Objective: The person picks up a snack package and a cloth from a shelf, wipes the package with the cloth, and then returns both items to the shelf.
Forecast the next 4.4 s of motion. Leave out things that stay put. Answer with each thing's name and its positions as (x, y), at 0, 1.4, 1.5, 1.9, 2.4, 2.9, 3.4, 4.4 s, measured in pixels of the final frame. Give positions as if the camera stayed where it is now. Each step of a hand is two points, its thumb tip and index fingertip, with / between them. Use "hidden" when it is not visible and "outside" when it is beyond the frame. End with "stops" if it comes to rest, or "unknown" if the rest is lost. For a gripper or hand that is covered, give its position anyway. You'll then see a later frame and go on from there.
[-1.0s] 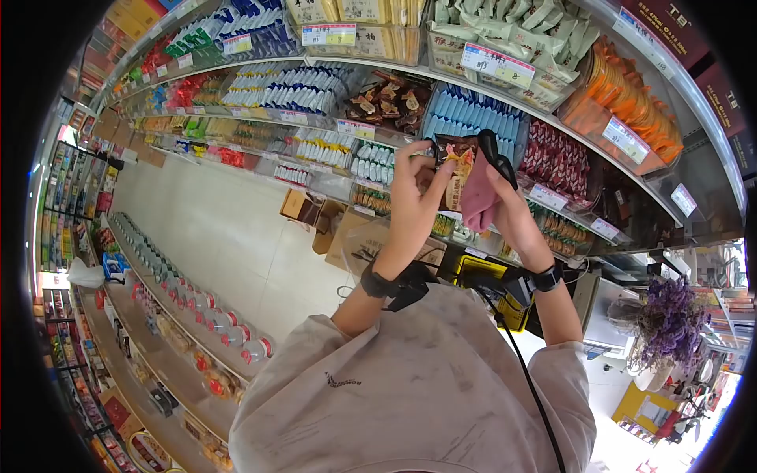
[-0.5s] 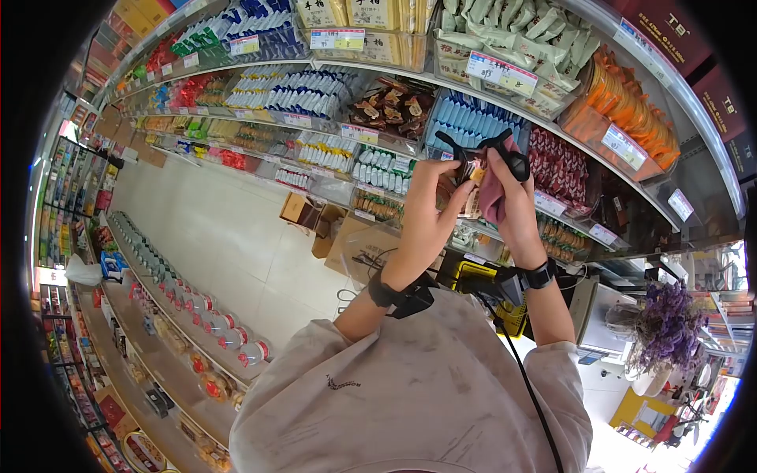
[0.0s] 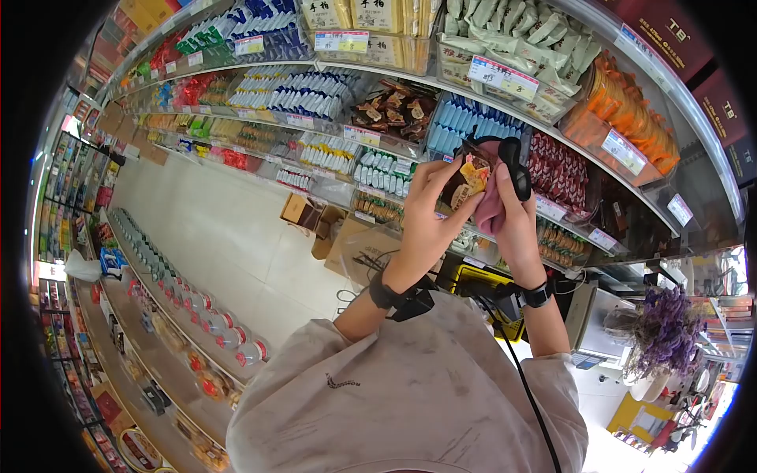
brown snack packet: (466, 181) (449, 200) (444, 197) (458, 198) (460, 212) (428, 204) (366, 105) hidden
pink cloth with black trim: (492, 195) (474, 202) (471, 206) (487, 232) (490, 228) (469, 225) (387, 120) (620, 215)
black handheld barcode scanner: (516, 168) (482, 216) (479, 218) (488, 211) (497, 216) (466, 207) (391, 94) (613, 206)
left hand: (473, 195)/(463, 159) (468, 199)/(457, 172) (463, 198)/(455, 175) (460, 201)/(466, 193) (456, 192)/(467, 187) (414, 178)/(418, 172) (339, 209)/(319, 187) (469, 185)/(469, 169)
right hand: (504, 170)/(486, 158) (464, 217)/(471, 182) (461, 217)/(463, 185) (466, 227)/(470, 199) (479, 216)/(491, 196) (449, 220)/(447, 201) (382, 97)/(376, 103) (608, 211)/(623, 207)

